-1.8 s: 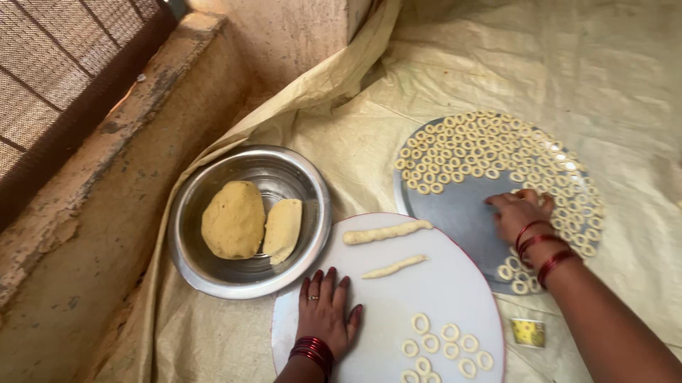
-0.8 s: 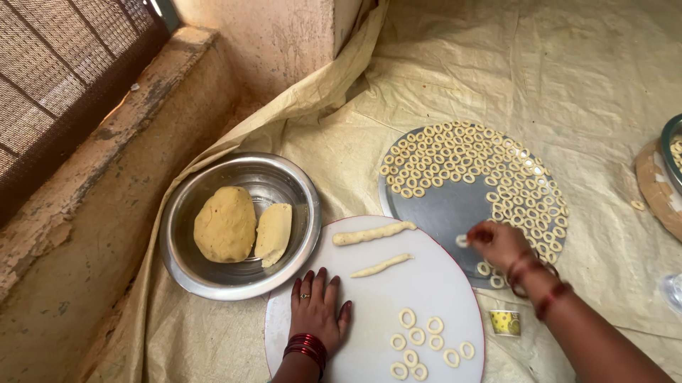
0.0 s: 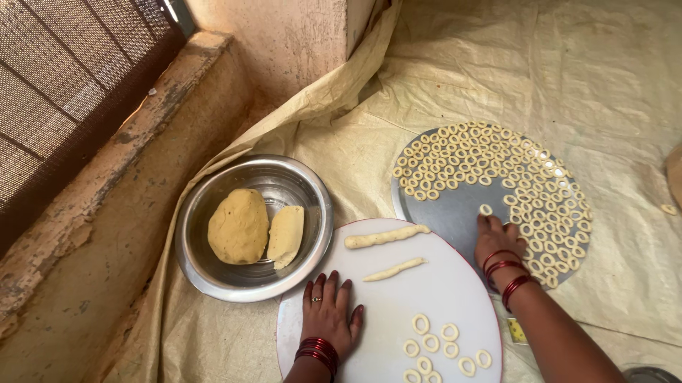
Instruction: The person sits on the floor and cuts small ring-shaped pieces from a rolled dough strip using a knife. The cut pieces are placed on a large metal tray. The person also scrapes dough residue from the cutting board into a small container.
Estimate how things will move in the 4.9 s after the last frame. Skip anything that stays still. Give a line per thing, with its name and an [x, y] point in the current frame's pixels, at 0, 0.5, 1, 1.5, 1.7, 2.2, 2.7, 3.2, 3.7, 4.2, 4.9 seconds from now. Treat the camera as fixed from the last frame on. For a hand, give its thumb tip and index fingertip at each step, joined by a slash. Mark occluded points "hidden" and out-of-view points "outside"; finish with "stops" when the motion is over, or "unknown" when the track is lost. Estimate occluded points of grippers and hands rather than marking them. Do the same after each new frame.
dough ring: [486, 210] [496, 185] stops
dough ring: [450, 332] [450, 332] [450, 332] [450, 332] [448, 333] [469, 249] [499, 224] [501, 210] [501, 204] [502, 192] [501, 192]
right hand: [488, 239]/[482, 215] [494, 211]/[493, 191] [495, 212]/[492, 198] [467, 299]/[459, 291] [455, 336]/[445, 324] [478, 255]/[478, 248] [493, 252]/[488, 238] [500, 238]/[491, 217] [502, 233]/[494, 216] [502, 224]/[492, 200] [501, 223]/[505, 204]

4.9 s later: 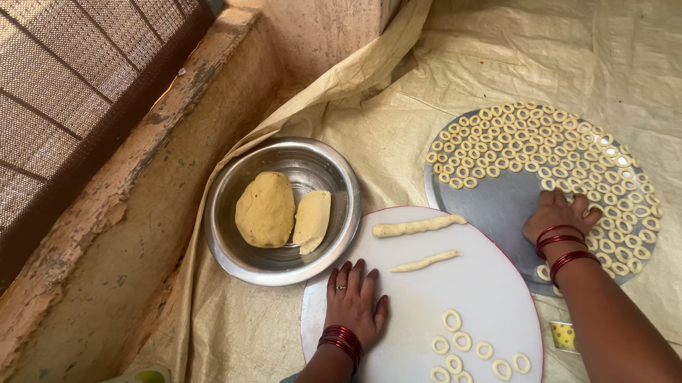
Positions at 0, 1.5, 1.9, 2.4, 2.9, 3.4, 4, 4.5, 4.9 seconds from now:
dough ring: [521, 363] [526, 295] [522, 228] [521, 218] [539, 199] [541, 197] [555, 197] stops
right hand: [544, 219]/[549, 199] [531, 300]/[529, 293] [547, 230]/[542, 224] [535, 252]/[515, 228] [545, 227]/[541, 207] [546, 220]/[532, 196] [560, 223]/[540, 203] [589, 221]/[589, 218] [582, 228]/[570, 229]

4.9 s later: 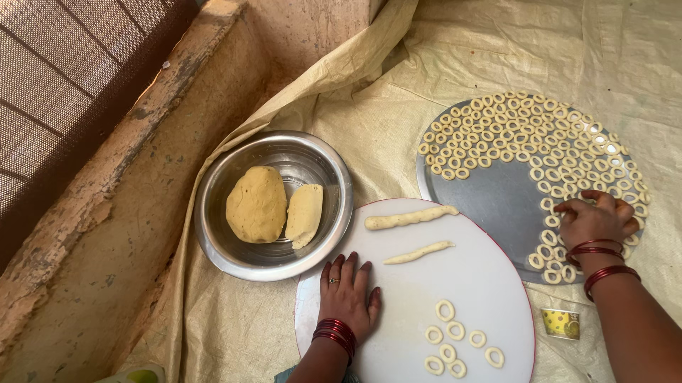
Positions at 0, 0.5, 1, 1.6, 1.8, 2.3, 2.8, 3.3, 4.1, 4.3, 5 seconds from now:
dough ring: [494, 356] [494, 356] [494, 356] [497, 354] [527, 274] [529, 236] [533, 237] stops
dough ring: [444, 311] [444, 311] [444, 311] [444, 311] [444, 311] [444, 311] [444, 311] [444, 311] [527, 222] [535, 220] [535, 220]
right hand: [569, 217]/[557, 218] [585, 219]/[570, 208] [523, 268]/[515, 265] [508, 356]/[505, 344] [538, 281]/[535, 275] [545, 235]/[544, 232] [551, 248]/[527, 237] [472, 297]/[460, 289] [533, 223]/[536, 220] [547, 224]/[542, 218] [519, 244]/[515, 235]

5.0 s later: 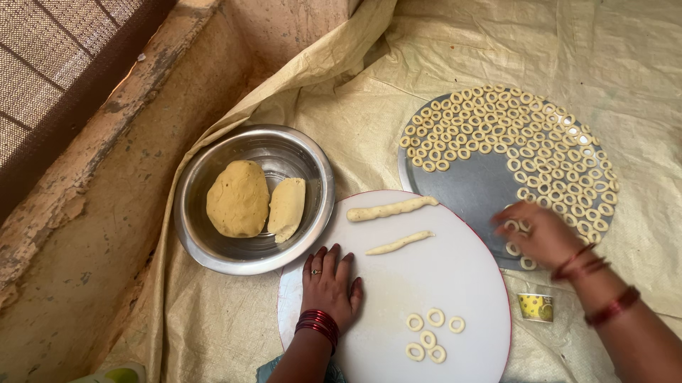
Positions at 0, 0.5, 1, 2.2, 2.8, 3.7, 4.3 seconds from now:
dough ring: [456, 324] [452, 324] [477, 258] [502, 238] stops
dough ring: [435, 317] [435, 317] [435, 317] [435, 317] [435, 317] [439, 306] [508, 260]
right hand: [497, 233]/[492, 225] [461, 325]/[457, 320] [483, 266]/[475, 253] [520, 240]/[506, 240] [519, 239]/[507, 240] [446, 310]/[445, 301] [511, 259]/[512, 254]

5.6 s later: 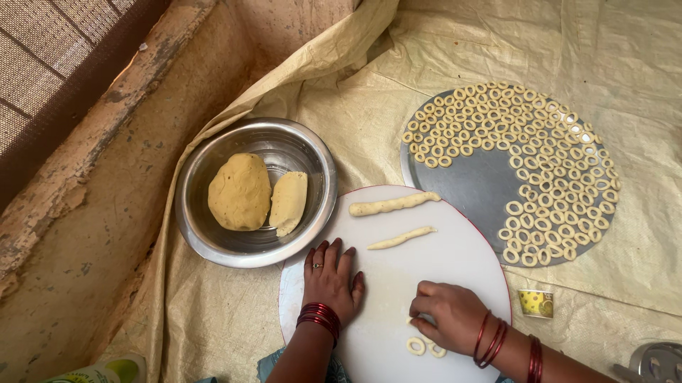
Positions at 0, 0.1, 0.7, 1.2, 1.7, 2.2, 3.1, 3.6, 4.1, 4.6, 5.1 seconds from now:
dough ring: [411, 318] [418, 299] [496, 243] [497, 244] [497, 244] [497, 244] hidden hidden hidden hidden hidden
dough ring: [428, 334] [428, 334] [428, 334] [428, 334] [428, 334] [428, 336] [502, 253] [499, 252] hidden hidden hidden
dough ring: [437, 350] [437, 350] [437, 350] [437, 350] [437, 350] [437, 350] [437, 350] [437, 350] [437, 350] [452, 301] [501, 223]
right hand: [414, 320]/[418, 317] [423, 301]/[422, 295] [499, 244]/[504, 239] [506, 236]/[497, 233] [507, 240]/[489, 235] [429, 335]/[415, 327] [508, 256]/[511, 249] [503, 250]/[502, 247] [442, 341]/[436, 330] [458, 304]/[453, 294] [507, 225]/[507, 220]

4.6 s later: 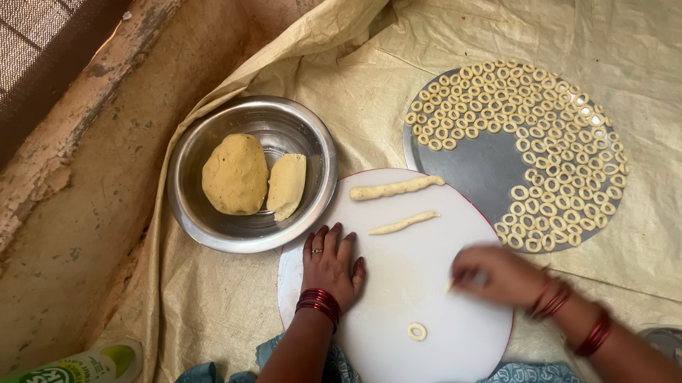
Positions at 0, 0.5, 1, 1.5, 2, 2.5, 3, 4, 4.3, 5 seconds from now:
thin dough strip: [403, 223] [403, 223] [403, 223] [403, 223] [403, 223] [403, 223] [403, 223] [405, 235] [400, 300] [408, 322]
dough ring: [451, 287] [502, 208] stops
dough ring: [417, 331] [417, 331] [417, 331] [412, 337] [501, 196] stops
right hand: [457, 289]/[452, 280] [507, 209]/[507, 205] [492, 220]/[490, 215] [417, 341]/[421, 332] [503, 199]/[513, 193] [517, 202]/[509, 193] [518, 207]/[499, 196] [414, 241]/[408, 230] [422, 291]/[408, 271] [453, 304]/[402, 287]

